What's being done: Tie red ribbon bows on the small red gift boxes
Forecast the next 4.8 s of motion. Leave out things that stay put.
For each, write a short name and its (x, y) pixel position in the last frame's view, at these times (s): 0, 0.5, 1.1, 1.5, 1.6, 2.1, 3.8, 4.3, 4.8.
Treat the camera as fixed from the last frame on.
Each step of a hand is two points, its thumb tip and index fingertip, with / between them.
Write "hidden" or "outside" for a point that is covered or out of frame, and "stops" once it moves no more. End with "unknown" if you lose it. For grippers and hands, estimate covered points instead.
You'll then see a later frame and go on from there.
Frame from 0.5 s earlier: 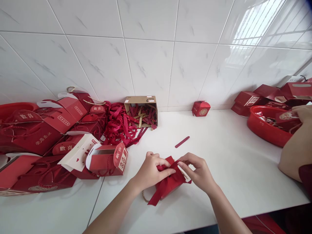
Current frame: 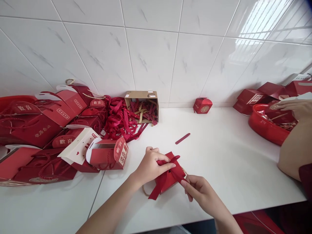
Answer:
small red gift box with bow and gold cord handle: (169, 174) (168, 174) (170, 177) (169, 176) (169, 176) (167, 177) (177, 125) (167, 107) (167, 107)
small red gift box with red cord handles: (107, 153) (107, 153) (107, 153) (107, 153) (107, 153) (107, 153) (107, 153) (107, 153) (144, 152)
left hand: (174, 165)/(170, 167) (172, 160)/(168, 163) (163, 164)/(162, 159) (164, 160)/(166, 157) (164, 159)/(165, 156) (167, 164)/(168, 164) unknown
right hand: (181, 180)/(188, 196) (189, 175)/(191, 188) (177, 163)/(178, 164) (170, 169)/(168, 171) (169, 170)/(168, 175) (175, 173)/(180, 170) (173, 127)/(191, 110) (139, 154)/(144, 133) (149, 161)/(149, 145)

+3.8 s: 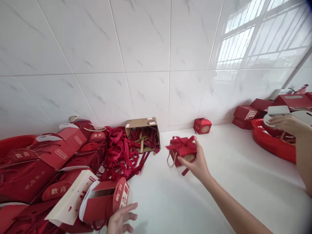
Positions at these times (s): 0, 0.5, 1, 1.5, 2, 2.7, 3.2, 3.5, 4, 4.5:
small red gift box with bow and gold cord handle: (183, 151) (170, 131) stops
small red gift box with red cord handles: (104, 201) (104, 201) (150, 193) (154, 194) (177, 199) (176, 205) (173, 204) (173, 205) (173, 203) (174, 202)
red satin ribbon: hidden hidden hidden (127, 182) (127, 182) (149, 221) (162, 219) (160, 222) (161, 219) (160, 214)
right hand: (179, 156)/(195, 136) (145, 193)/(149, 166) (157, 204)/(155, 181) (174, 204)/(169, 192) (192, 172)/(194, 187) (193, 199)/(185, 201) (177, 199)/(171, 202) (178, 198)/(171, 203) (178, 198)/(171, 200) (182, 202)/(170, 203)

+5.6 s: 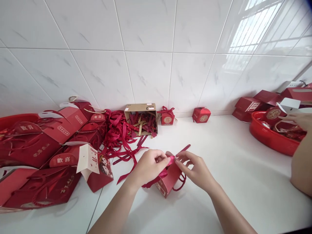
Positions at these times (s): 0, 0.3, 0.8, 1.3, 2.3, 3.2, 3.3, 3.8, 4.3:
red satin ribbon: (163, 169) (163, 170) (162, 172) (163, 174) (203, 163) (190, 166) (188, 167) (177, 174) (164, 180)
left hand: (171, 156)/(167, 166) (169, 157)/(167, 165) (170, 159)/(169, 167) (173, 161)/(170, 170) (159, 181)/(165, 173) unknown
right hand: (177, 160)/(176, 158) (177, 159)/(176, 163) (177, 162)/(175, 166) (178, 158)/(179, 167) (251, 148)/(246, 150) (253, 148)/(254, 154) (251, 148)/(253, 155) (247, 146)/(245, 148) (200, 135)/(201, 123)

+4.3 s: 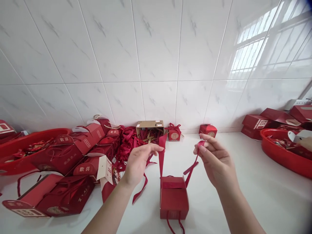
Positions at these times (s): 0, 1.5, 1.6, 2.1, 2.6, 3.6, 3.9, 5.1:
red satin ribbon: (174, 183) (171, 166) (171, 166) (173, 177) (175, 185) (173, 190) stops
left hand: (151, 148)/(160, 150) (167, 163)/(168, 154) (168, 162)/(168, 155) (139, 177)/(137, 167) (138, 189)/(145, 188) (158, 191)/(163, 184) (164, 192)/(166, 185) (165, 191)/(162, 182)
right hand: (202, 147)/(203, 137) (183, 166)/(170, 170) (185, 166)/(169, 168) (211, 177)/(207, 176) (220, 192)/(221, 201) (189, 185)/(186, 182) (183, 181)/(181, 182) (186, 186)/(197, 198)

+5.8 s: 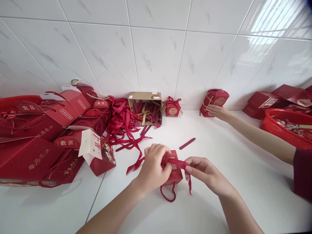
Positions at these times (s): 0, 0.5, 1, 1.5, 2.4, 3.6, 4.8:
small red gift box with red cord handles: (171, 169) (169, 170) (166, 169) (165, 170) (165, 172) (167, 174) (167, 185)
red satin ribbon: (175, 163) (171, 162) (165, 162) (159, 164) (165, 162) (168, 167) (170, 181)
left hand: (166, 162)/(170, 159) (168, 159)/(166, 152) (154, 164)/(156, 153) (150, 158)/(138, 168) (162, 164)/(162, 166) (161, 164)/(163, 165) (161, 174)/(166, 178)
right hand: (185, 166)/(184, 175) (176, 164)/(169, 160) (172, 161)/(167, 165) (168, 162)/(167, 166) (168, 161)/(170, 163) (168, 164)/(166, 170) (182, 181)/(183, 181)

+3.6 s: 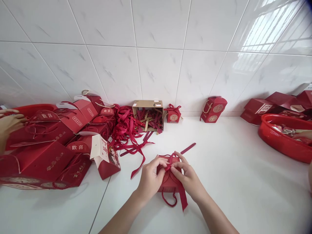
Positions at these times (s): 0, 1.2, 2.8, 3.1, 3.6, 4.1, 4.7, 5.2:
small red gift box with red cord handles: (170, 175) (171, 185) (171, 187) (172, 186) (172, 184) stops
red satin ribbon: (171, 169) (172, 182) (176, 195) (178, 192) (178, 190) (179, 188) stops
left hand: (164, 166)/(166, 167) (164, 175)/(169, 179) (162, 173)/(161, 177) (163, 184)/(166, 179) (164, 181)/(166, 178) (167, 184)/(169, 182) (161, 173)/(167, 180) (167, 179)/(168, 181)
right hand: (171, 166)/(169, 172) (184, 181)/(185, 181) unknown

